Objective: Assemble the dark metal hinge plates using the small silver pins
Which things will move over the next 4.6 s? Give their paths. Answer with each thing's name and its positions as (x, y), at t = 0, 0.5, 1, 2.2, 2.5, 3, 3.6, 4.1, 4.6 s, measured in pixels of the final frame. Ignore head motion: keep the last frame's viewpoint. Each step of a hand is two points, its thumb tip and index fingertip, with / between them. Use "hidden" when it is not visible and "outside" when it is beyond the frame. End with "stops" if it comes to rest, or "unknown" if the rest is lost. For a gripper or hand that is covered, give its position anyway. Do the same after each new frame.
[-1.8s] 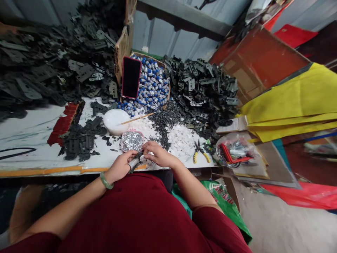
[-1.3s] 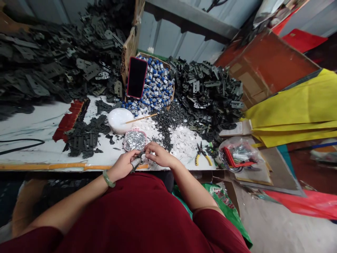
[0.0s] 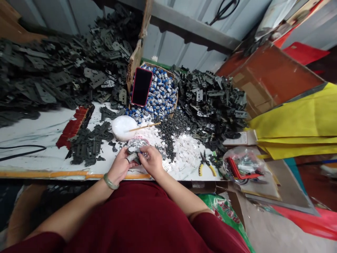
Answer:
dark hinge plate assembly: (135, 156) (128, 159) (119, 151) (128, 174) (130, 174) (136, 165) (136, 168) (134, 166) (130, 165)
dark slotted cover plate: hidden hidden hidden hidden (205, 122) (141, 168) (137, 167) (135, 163) (131, 165)
small blue and silver part: hidden (134, 158) (124, 150) (132, 176) (135, 176) hidden hidden hidden hidden
left hand: (139, 154)/(132, 150) (132, 153)/(128, 151) (121, 147)/(118, 145) (133, 168)/(135, 162) (137, 167)/(138, 163) (141, 163)/(139, 157) (141, 171)/(142, 162) (139, 165)/(136, 158) (133, 158)/(131, 163)
right hand: (139, 154)/(139, 153) (151, 131)/(150, 133) (156, 113)/(155, 118) (203, 133)/(202, 131) (206, 125)/(205, 122) (144, 159)/(145, 155) (139, 163)/(144, 167) (134, 170)/(134, 172) (165, 148)/(164, 150)

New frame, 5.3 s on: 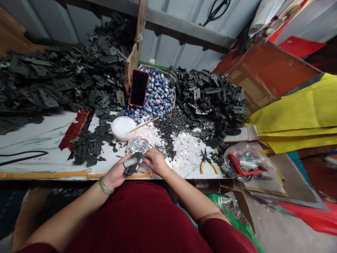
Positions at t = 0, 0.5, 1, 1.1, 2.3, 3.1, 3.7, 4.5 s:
dark hinge plate assembly: (133, 164) (134, 166) (136, 170) (137, 169) (135, 169) (140, 167) stops
left hand: (138, 159)/(137, 157) (137, 167)/(136, 161) (143, 168)/(140, 164) (142, 169)/(139, 165) (139, 163)/(141, 163) (138, 168)/(138, 167) (137, 170)/(137, 168) (131, 164)/(134, 168)

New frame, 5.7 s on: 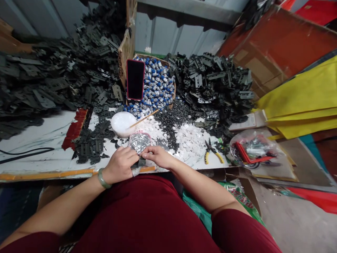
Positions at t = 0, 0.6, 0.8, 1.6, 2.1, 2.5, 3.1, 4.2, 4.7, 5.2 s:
dark hinge plate assembly: (141, 162) (141, 165) (138, 166) (140, 169) (139, 163) (130, 155) (127, 158) hidden hidden hidden
dark hinge plate assembly: hidden hidden hidden hidden hidden hidden hidden (70, 159) (130, 147) (134, 151)
left hand: (135, 161)/(137, 164) (138, 164)/(137, 166) (141, 167)/(138, 165) (139, 172)/(140, 168) (135, 169)/(137, 164) (128, 147)/(132, 148) (132, 150)/(131, 150) (77, 159)/(70, 159) (134, 145)/(131, 143) (140, 149)/(135, 146)
right hand: (140, 156)/(142, 158) (141, 158)/(143, 161) (143, 159)/(143, 161) (138, 181)/(142, 166) (136, 175)/(139, 164) (133, 150)/(137, 159) (125, 167)/(126, 156) (139, 142)/(141, 140) (140, 142)/(140, 143) (143, 140)/(143, 140)

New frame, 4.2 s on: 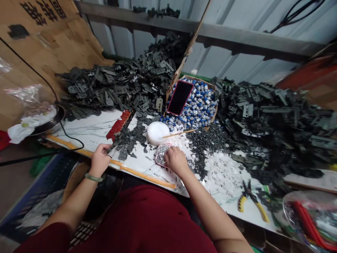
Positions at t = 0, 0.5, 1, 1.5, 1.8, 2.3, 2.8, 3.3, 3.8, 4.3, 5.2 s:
dark hinge plate assembly: (109, 149) (160, 157) (161, 162) (161, 165) (162, 166) (159, 170) (161, 170) (168, 169) (163, 172) (163, 175) (162, 173)
left hand: (113, 151)/(109, 150) (165, 157)/(161, 153) (168, 162)/(163, 158) (166, 164)/(162, 160) (167, 167)/(161, 162) (167, 168)/(164, 164) (169, 169)/(166, 164) (172, 170)/(170, 164) (167, 173)/(164, 167) (171, 175)/(165, 170) (168, 176)/(164, 168)
right hand: (165, 154)/(167, 153) (166, 155)/(166, 156) (171, 154)/(171, 154) (167, 157)/(165, 155) (165, 161)/(164, 160) (191, 158)/(188, 157) (189, 162)/(186, 159) (178, 164)/(176, 163) (169, 166)/(169, 168) (168, 171)/(168, 172) (167, 166)/(168, 167)

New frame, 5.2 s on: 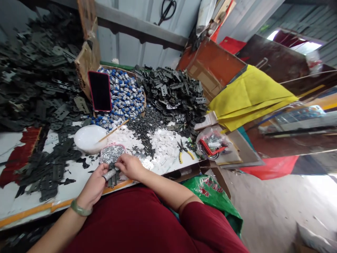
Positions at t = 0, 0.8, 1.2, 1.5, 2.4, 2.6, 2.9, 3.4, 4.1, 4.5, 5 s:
dark hinge plate assembly: (112, 174) (115, 181) (116, 178) (112, 174) (112, 184) (109, 183) (111, 179) (107, 166) (91, 173) (84, 164) (81, 193)
thin wooden stick: (113, 131) (113, 131) (113, 131) (113, 131) (113, 131) (113, 131) (113, 131) (113, 131) (105, 129) (106, 127) (106, 130)
small blue and silver part: hidden hidden hidden hidden hidden hidden (144, 108) (131, 127) (99, 170) (92, 161) (87, 194)
small white plastic disc: hidden hidden hidden hidden (116, 171) (112, 171) (114, 167) (106, 165) (92, 162) (83, 154) (91, 177)
left hand: (117, 174)/(113, 168) (121, 180)/(116, 172) (123, 177)/(119, 169) (116, 173)/(115, 166) (119, 178)/(116, 173) (116, 177)/(113, 173) (118, 174)/(116, 169) (110, 161)/(103, 159) (96, 166)/(93, 165) (84, 159)/(82, 157) (89, 181)/(95, 174)
right hand: (115, 165)/(117, 165) (159, 141)/(158, 142) (143, 143)/(143, 143) (115, 165)/(121, 164) (131, 132)/(132, 130) (142, 110)/(141, 106) (145, 112)/(142, 109) (111, 158)/(114, 160) (112, 115)/(116, 121) (120, 111)/(119, 115) (118, 118)/(117, 125)

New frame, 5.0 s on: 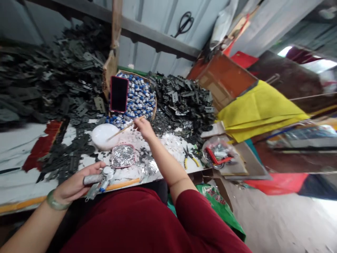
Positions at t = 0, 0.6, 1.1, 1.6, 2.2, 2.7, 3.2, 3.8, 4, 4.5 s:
dark hinge plate assembly: (98, 184) (113, 186) (115, 174) (122, 171) (124, 174) (126, 170) (121, 172) (126, 172) (125, 174) (121, 175)
dark slotted cover plate: hidden hidden (170, 123) (128, 170) (125, 172) (126, 168) (121, 172) (126, 171) (125, 174) (122, 175)
small blue and silver part: (104, 186) (118, 188) (120, 176) hidden hidden hidden hidden hidden hidden hidden
small white plastic disc: (107, 171) (120, 173) (121, 164) hidden hidden hidden hidden hidden hidden hidden
left hand: (107, 175)/(111, 169) (119, 176)/(123, 169) (121, 169)/(122, 163) (128, 167)/(127, 164) (130, 178)/(128, 167) (132, 177)/(126, 165) (125, 166)/(128, 165) (133, 174)/(128, 168) (130, 175)/(126, 170) (126, 167)/(126, 170)
right hand: (133, 120)/(132, 126) (172, 123)/(173, 124) (166, 125)/(165, 120) (126, 164)/(130, 160) (128, 169)/(133, 170) (125, 170)/(130, 172) (141, 155)/(139, 155) (130, 160)/(129, 161) (126, 166)/(126, 168) (144, 150)/(144, 151)

